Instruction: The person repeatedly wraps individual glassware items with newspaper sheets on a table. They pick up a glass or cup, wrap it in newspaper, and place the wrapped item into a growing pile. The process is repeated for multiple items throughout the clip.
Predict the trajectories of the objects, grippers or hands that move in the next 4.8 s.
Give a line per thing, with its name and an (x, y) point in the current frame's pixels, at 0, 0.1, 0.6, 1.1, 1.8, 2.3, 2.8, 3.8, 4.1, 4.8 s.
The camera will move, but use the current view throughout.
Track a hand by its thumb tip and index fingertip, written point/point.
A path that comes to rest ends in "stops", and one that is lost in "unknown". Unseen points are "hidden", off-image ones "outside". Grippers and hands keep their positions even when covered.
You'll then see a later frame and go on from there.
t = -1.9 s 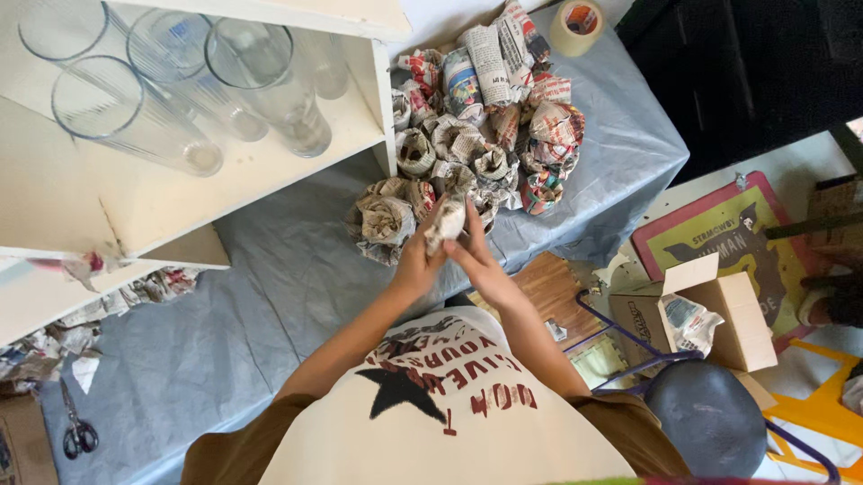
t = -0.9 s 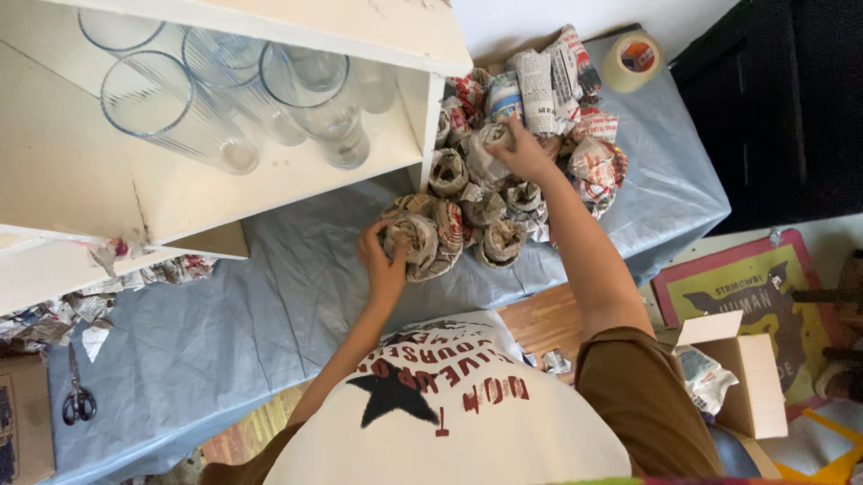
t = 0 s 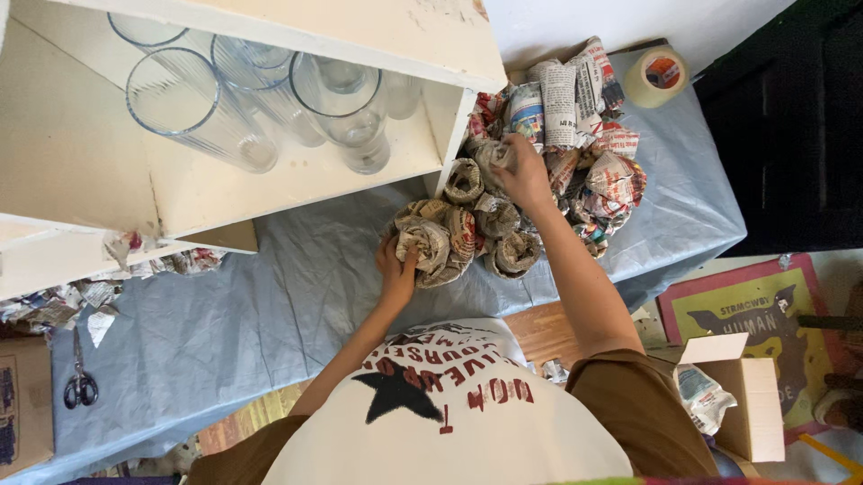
newspaper sheet with red and yellow print: hidden hidden hidden hidden hidden hidden (122, 274) (195, 329) (199, 335) (157, 328)
left hand: (413, 249)/(395, 236) (414, 250)/(396, 236) (416, 248)/(397, 233) (391, 260)/(381, 243) (163, 320)/(169, 310) (99, 251)/(111, 256) (122, 286)/(130, 280) (188, 356)/(169, 353) (181, 356)/(174, 346) (150, 358)/(129, 351)
right hand: (496, 170)/(508, 140) (502, 165)/(515, 141) (503, 166)/(521, 151) (521, 170)/(529, 155) (213, 326)/(202, 313) (208, 331)/(201, 319) (217, 308)/(216, 300) (211, 329)/(205, 288) (206, 331)/(194, 314) (78, 240)/(79, 218)

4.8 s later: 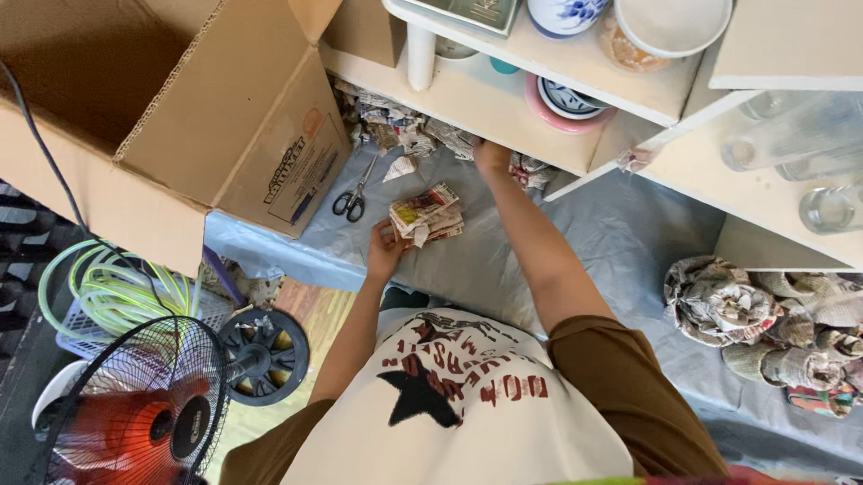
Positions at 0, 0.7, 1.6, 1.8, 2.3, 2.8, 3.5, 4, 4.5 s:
newspaper sheet with red and yellow print: (426, 216) (451, 219) (489, 250) (494, 244) (495, 228) (487, 257) (459, 251) (490, 260) (497, 256)
left hand: (408, 235)/(392, 217) (417, 216)/(417, 211) (471, 246)/(475, 246) (446, 238)/(447, 242) (411, 224)/(413, 230) (400, 204)/(387, 201) (396, 260)/(391, 258) (410, 251)/(402, 235) (435, 242)/(420, 231)
right hand: (469, 120)/(483, 104) (493, 228)/(484, 222) (497, 269)/(518, 280) (536, 263)/(546, 269) (565, 271)/(569, 264) (472, 331)/(474, 321) (508, 246)/(523, 240) (560, 276)/(574, 273) (457, 280)/(466, 242)

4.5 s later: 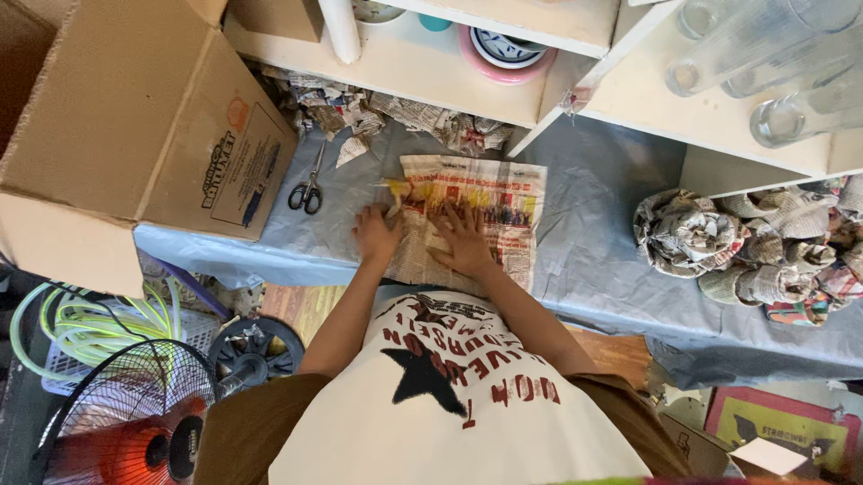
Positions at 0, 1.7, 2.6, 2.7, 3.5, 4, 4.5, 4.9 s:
newspaper sheet with red and yellow print: (465, 220) (456, 220) (449, 217) (448, 217) (467, 213) (467, 199) stops
left hand: (400, 216)/(384, 208) (426, 234)/(412, 198) (386, 230)/(361, 214) (382, 231)/(365, 218) (432, 249)/(450, 235) (439, 248)/(438, 238) (425, 202)/(418, 186) (436, 217)/(432, 216)

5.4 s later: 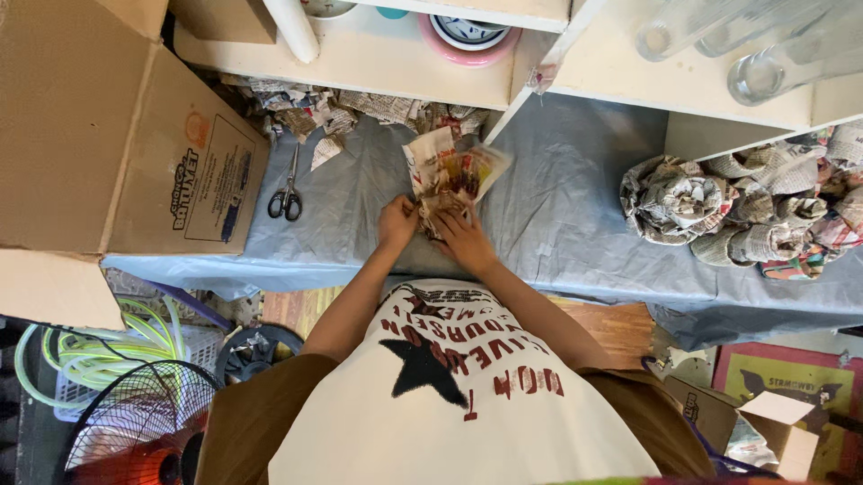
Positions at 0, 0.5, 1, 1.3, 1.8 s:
left hand: (421, 205)/(411, 204) (418, 202)/(419, 194) (419, 242)/(432, 222) (422, 229)/(435, 227) (435, 229)/(429, 210)
right hand: (434, 243)/(434, 214) (439, 242)/(435, 219) (444, 238)/(445, 205) (444, 238)/(453, 205) (440, 237)/(439, 223)

